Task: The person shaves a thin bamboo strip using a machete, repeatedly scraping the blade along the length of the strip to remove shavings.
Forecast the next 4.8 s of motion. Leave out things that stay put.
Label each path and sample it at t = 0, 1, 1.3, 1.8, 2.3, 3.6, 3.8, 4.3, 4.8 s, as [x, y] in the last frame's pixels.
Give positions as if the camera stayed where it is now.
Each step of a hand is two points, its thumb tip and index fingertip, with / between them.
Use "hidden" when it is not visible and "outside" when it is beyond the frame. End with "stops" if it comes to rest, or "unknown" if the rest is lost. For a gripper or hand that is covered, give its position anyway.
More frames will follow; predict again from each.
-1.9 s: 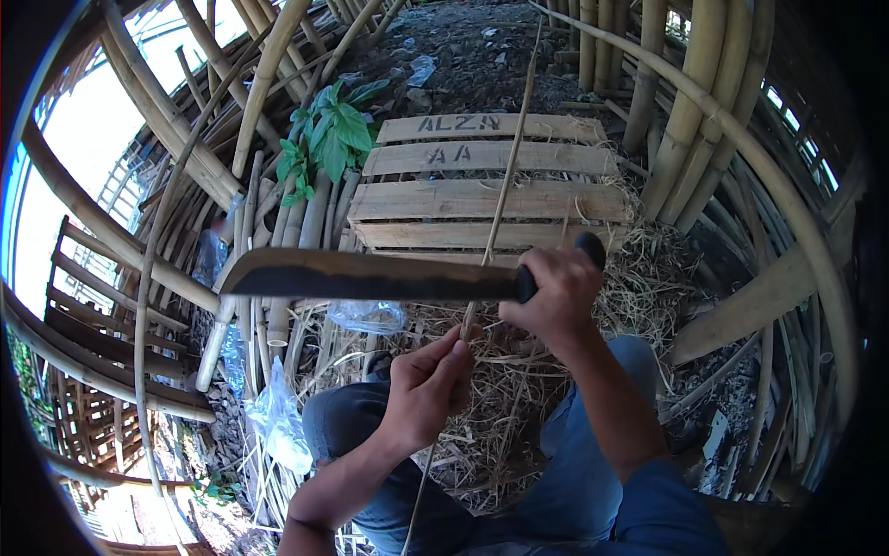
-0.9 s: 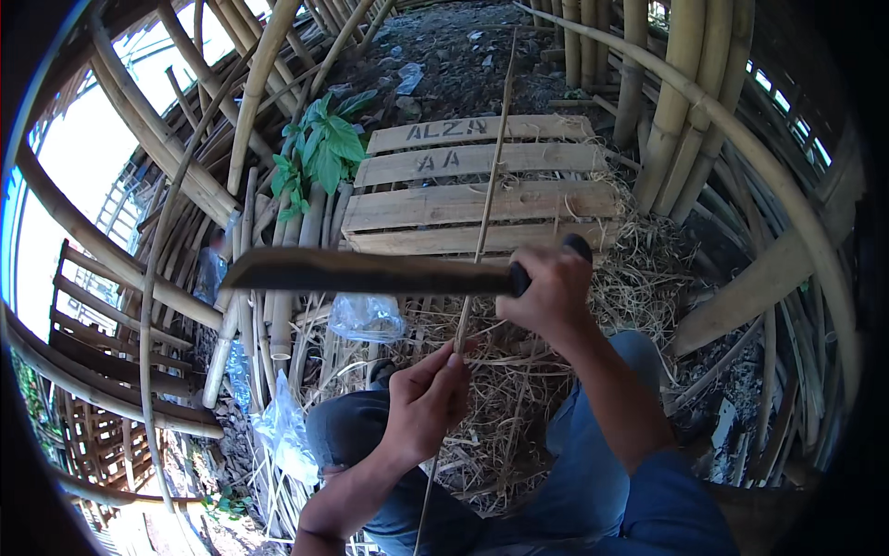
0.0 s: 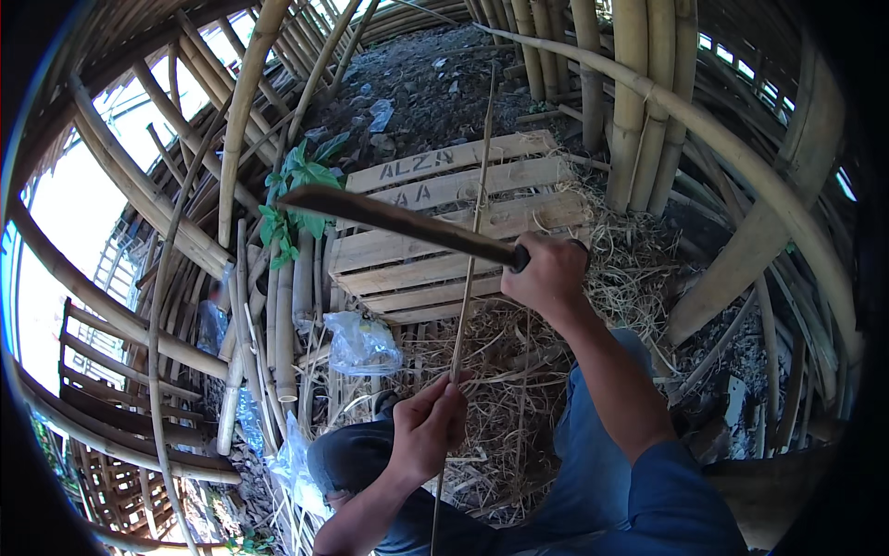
machete: [431, 229] [479, 182] [468, 186] [510, 141] [407, 241] [443, 185] [448, 182] [486, 146] [491, 141]
thin bamboo strip: [464, 309] [485, 319] [480, 317] [471, 349] [449, 328] [476, 338] [485, 342] [480, 351] [443, 365]
left hand: [452, 389]/[470, 377] [442, 427]/[456, 417] [432, 462]/[440, 451] [405, 489]/[414, 482] [423, 463]/[421, 447] [440, 496]/[441, 481] [435, 503]/[438, 489] [421, 518]/[430, 516] [425, 433]/[447, 421]
right hand: [518, 254]/[527, 253] [550, 228]/[558, 230] [552, 232]/[558, 232] [561, 229]/[567, 227] [499, 281]/[512, 277] [531, 249]/[538, 250] [540, 245]/[547, 240] [556, 233]/[560, 234] [521, 241]/[530, 245]

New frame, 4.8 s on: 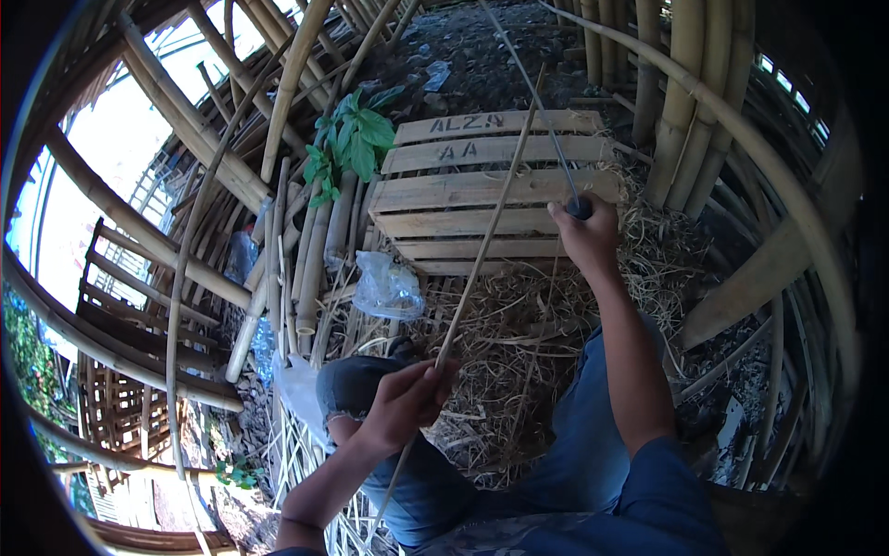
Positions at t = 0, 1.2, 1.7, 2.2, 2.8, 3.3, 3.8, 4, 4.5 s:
machete: [539, 111] [585, 146] [400, 338] [410, 328] [431, 281] [444, 244] [473, 216] [459, 235] [495, 174]
thin bamboo strip: [463, 309] [497, 290] [472, 284] [473, 270] [492, 251] [499, 268] [521, 261] [515, 267] [526, 259]
left hand: [433, 371]/[456, 365] [454, 349]/[479, 371] [456, 325]/[466, 353] [455, 324]/[459, 354] [461, 335]/[463, 369] [461, 349]/[460, 384] [462, 361]/[459, 398] [461, 368]/[459, 404] [455, 383]/[453, 417]
right hand: [554, 208]/[562, 214] [596, 166]/[572, 207] [499, 304]/[502, 309] [505, 286]/[508, 290] [535, 250]/[537, 259] [552, 230]/[554, 240] [575, 223]/[576, 233] [568, 229]/[569, 242] [601, 211]/[597, 222]

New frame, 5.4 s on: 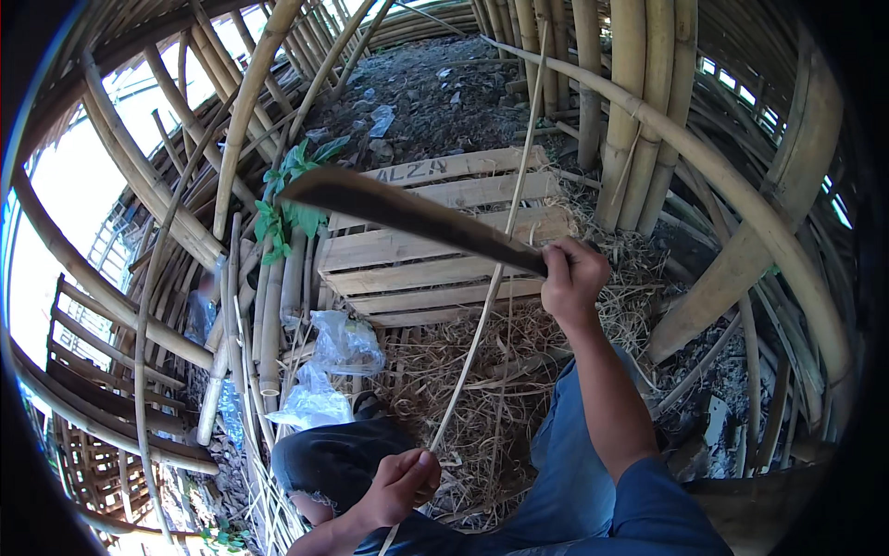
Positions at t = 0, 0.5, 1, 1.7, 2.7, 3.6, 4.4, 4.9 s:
machete: [438, 222] [458, 206] [420, 238] [480, 192] [495, 180] [485, 180] [583, 187] [553, 195]
thin bamboo strip: [485, 314] [486, 321] [463, 321] [481, 338] [491, 348] [479, 358] [429, 358] [482, 371]
left hand: [425, 450]/[432, 479] [422, 478]/[420, 498] [389, 503]/[395, 515] [369, 529]/[380, 533] outside outside outside outside
right hand: [543, 253]/[541, 266] [558, 242]/[552, 256] [541, 254]/[539, 266] [575, 235]/[572, 238] [584, 229]/[578, 238] [586, 229]/[578, 233] [589, 203]/[565, 239] [523, 226]/[515, 255]

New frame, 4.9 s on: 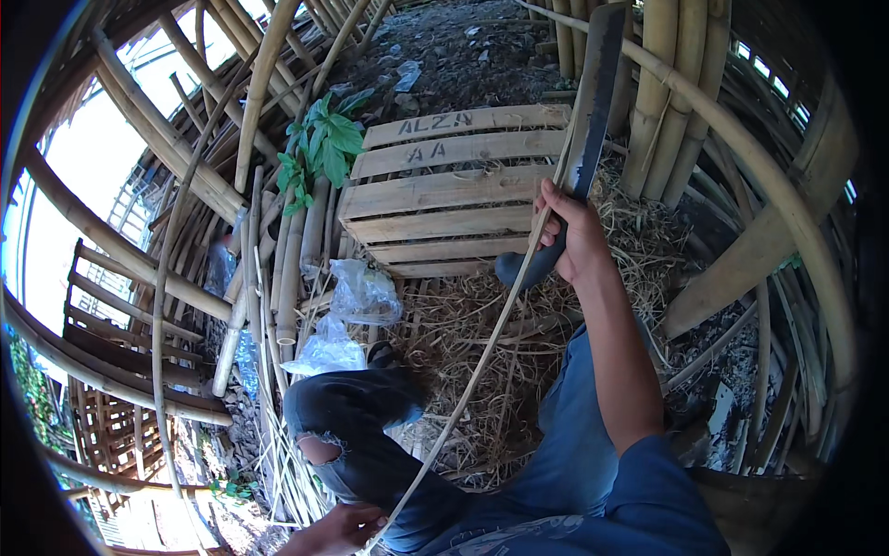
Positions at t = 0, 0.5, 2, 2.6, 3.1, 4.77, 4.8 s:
machete: [586, 146] [614, 141] [356, 256] [385, 217] [432, 160] [476, 129] [474, 132]
thin bamboo strip: [503, 320] [522, 304] [427, 223] [443, 242] [469, 243] [480, 282] [478, 282]
left hand: [386, 521]/[389, 520] [469, 388]/[493, 402] [435, 274]/[445, 282] [448, 288]/[461, 282] [463, 299]/[476, 302] [410, 444]/[418, 433] [406, 447]/[413, 437]
right hand: [554, 175]/[545, 204] [584, 158]/[575, 182] [451, 239]/[467, 236] [484, 214]/[493, 215] [525, 188]/[531, 189] [563, 185]/[568, 187] [562, 185]/[567, 187]

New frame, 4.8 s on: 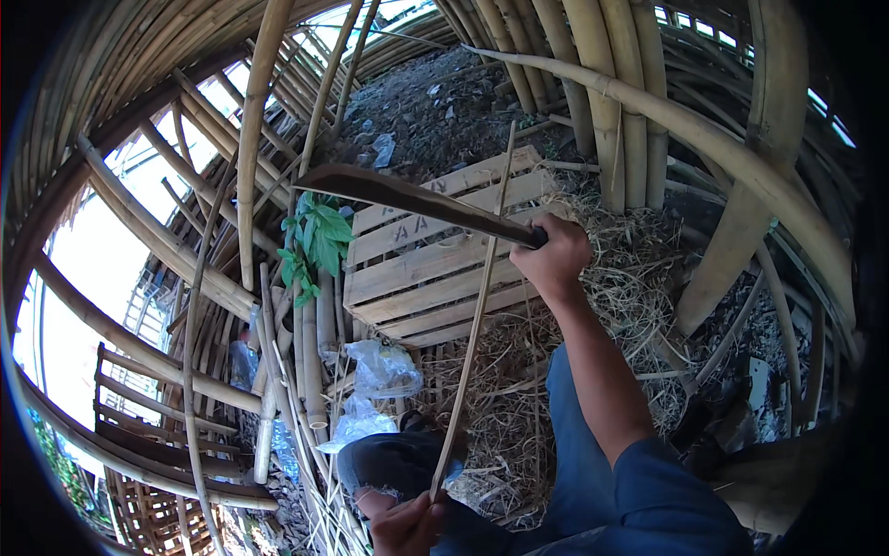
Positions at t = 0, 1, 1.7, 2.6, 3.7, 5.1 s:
machete: [438, 207] [383, 295] [386, 321] [395, 310] [399, 272] [419, 281]
thin bamboo strip: [471, 345] [429, 350] [423, 340] [425, 338] [434, 356] [443, 359]
left hand: [434, 503]/[440, 494] [411, 487]/[420, 482] [414, 458]/[432, 450] [412, 460]/[431, 456] [418, 491]/[435, 489] [413, 523]/[414, 519]
right hand: [531, 233]/[535, 234] [476, 283]/[487, 282] [469, 296]/[478, 288] [469, 289]/[489, 283] [493, 276]/[507, 275] [491, 271]/[505, 263]

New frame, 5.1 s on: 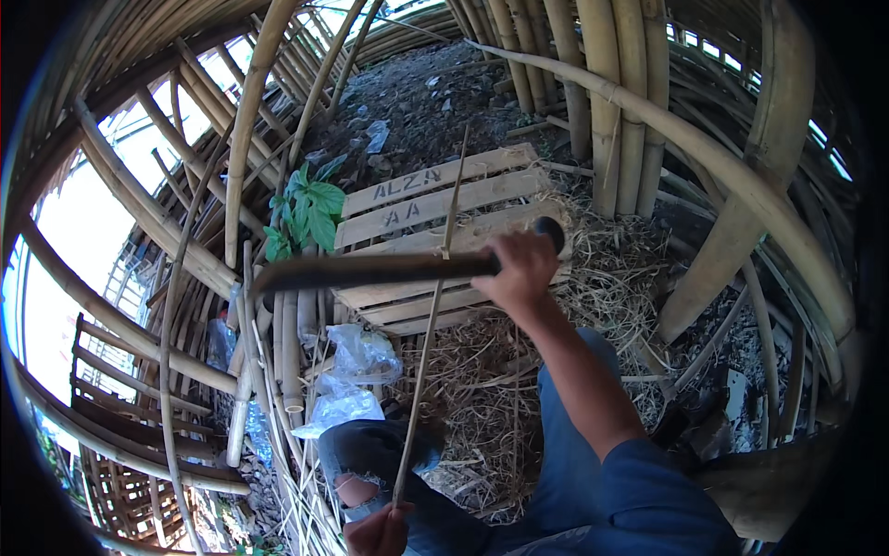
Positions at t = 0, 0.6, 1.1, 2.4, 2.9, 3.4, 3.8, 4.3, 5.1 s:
machete: [410, 267] [423, 236] [411, 276] [412, 238] [447, 194] [448, 203] [445, 237] [448, 230] [483, 181]
thin bamboo strip: [426, 347] [417, 357] [428, 356] [429, 374] [434, 382] [426, 375] [421, 382] [423, 379] [371, 374]
left hand: [392, 513]/[392, 510] [390, 523]/[396, 525] [395, 513]/[407, 524] [398, 542]/[405, 542] [385, 555]/[393, 546] [372, 549]/[378, 534] [375, 555]/[378, 545] [375, 555]/[376, 547] [357, 531]/[370, 531]
right hand: [482, 262]/[497, 255] [503, 254]/[514, 245] [484, 276]/[492, 263] [503, 254]/[511, 252] [524, 236]/[534, 238] [524, 240]/[534, 236] [523, 238]/[533, 237] [525, 240]/[534, 233] [525, 245]/[538, 245]

